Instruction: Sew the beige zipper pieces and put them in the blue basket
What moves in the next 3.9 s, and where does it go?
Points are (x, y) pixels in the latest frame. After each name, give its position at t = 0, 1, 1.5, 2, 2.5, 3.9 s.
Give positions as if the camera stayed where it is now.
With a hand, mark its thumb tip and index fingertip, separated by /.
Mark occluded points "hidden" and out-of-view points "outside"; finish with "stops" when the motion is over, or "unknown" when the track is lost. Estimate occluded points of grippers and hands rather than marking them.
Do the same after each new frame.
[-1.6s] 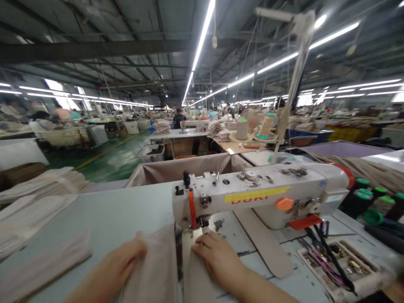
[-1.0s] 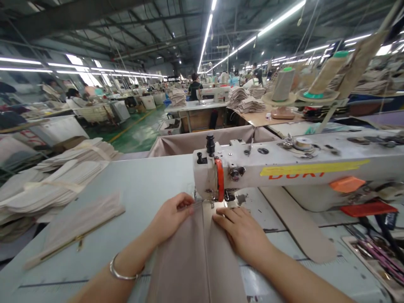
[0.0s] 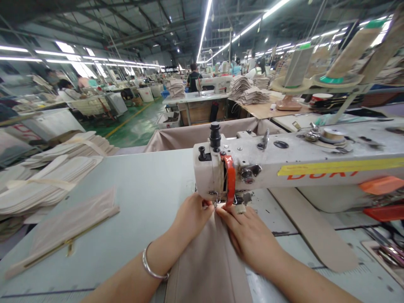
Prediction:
beige zipper pocket piece: (201, 261) (201, 265) (198, 244) (197, 227) (196, 211) (190, 186)
beige rounded fabric strip: (235, 265) (235, 268) (233, 257) (229, 244) (225, 225) (218, 206)
left hand: (211, 206)/(212, 209) (211, 220)/(219, 213) (221, 299)/(229, 294) (221, 273)/(228, 273) (214, 251)/(225, 248) (208, 205)/(216, 208)
right hand: (231, 228)/(218, 210) (232, 230)/(218, 215) (234, 230)/(220, 216) (234, 230)/(220, 217) (233, 230)/(220, 218) (233, 228)/(218, 210)

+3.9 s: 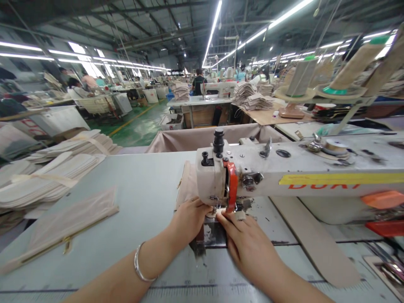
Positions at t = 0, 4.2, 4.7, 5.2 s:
beige rounded fabric strip: (312, 237) (312, 237) (283, 254) (256, 270)

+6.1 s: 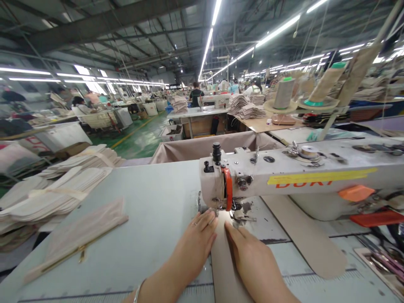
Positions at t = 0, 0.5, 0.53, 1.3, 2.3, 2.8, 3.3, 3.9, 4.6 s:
beige zipper pocket piece: (82, 234) (79, 235) (81, 232) (171, 260) (202, 265) (206, 266) (200, 245) (199, 223) (194, 200)
beige rounded fabric strip: (224, 265) (223, 251) (223, 251) (226, 263) (235, 267) (235, 268) (233, 260) (227, 240) (221, 221)
left hand: (214, 232)/(221, 220) (118, 228)/(129, 215) (113, 229)/(125, 217) (173, 211)/(171, 213) (213, 215)/(216, 216) (215, 230)/(222, 223) unknown
right hand: (241, 242)/(226, 223) (237, 240)/(227, 226) (237, 240)/(227, 225) (232, 238)/(218, 226) (230, 236)/(218, 222) stops

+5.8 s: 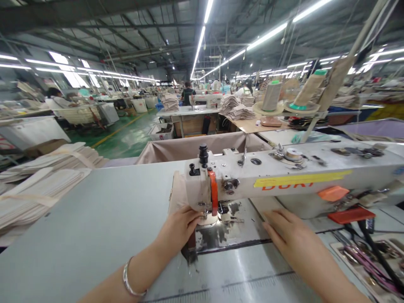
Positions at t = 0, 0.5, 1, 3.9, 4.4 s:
beige zipper pocket piece: (181, 198) (179, 157) hidden hidden hidden
beige rounded fabric strip: (275, 223) (246, 256) (213, 264) hidden hidden
left hand: (199, 218)/(205, 217) (197, 230)/(206, 219) (200, 244)/(207, 229) unknown
right hand: (264, 226)/(261, 217) (270, 278)/(260, 250) (231, 283)/(220, 253) unknown

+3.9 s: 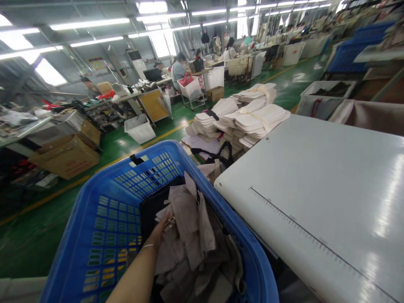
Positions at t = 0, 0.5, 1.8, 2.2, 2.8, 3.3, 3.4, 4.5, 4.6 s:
bunch of beige zipper pieces: hidden hidden (270, 187) (300, 158) (273, 148) stops

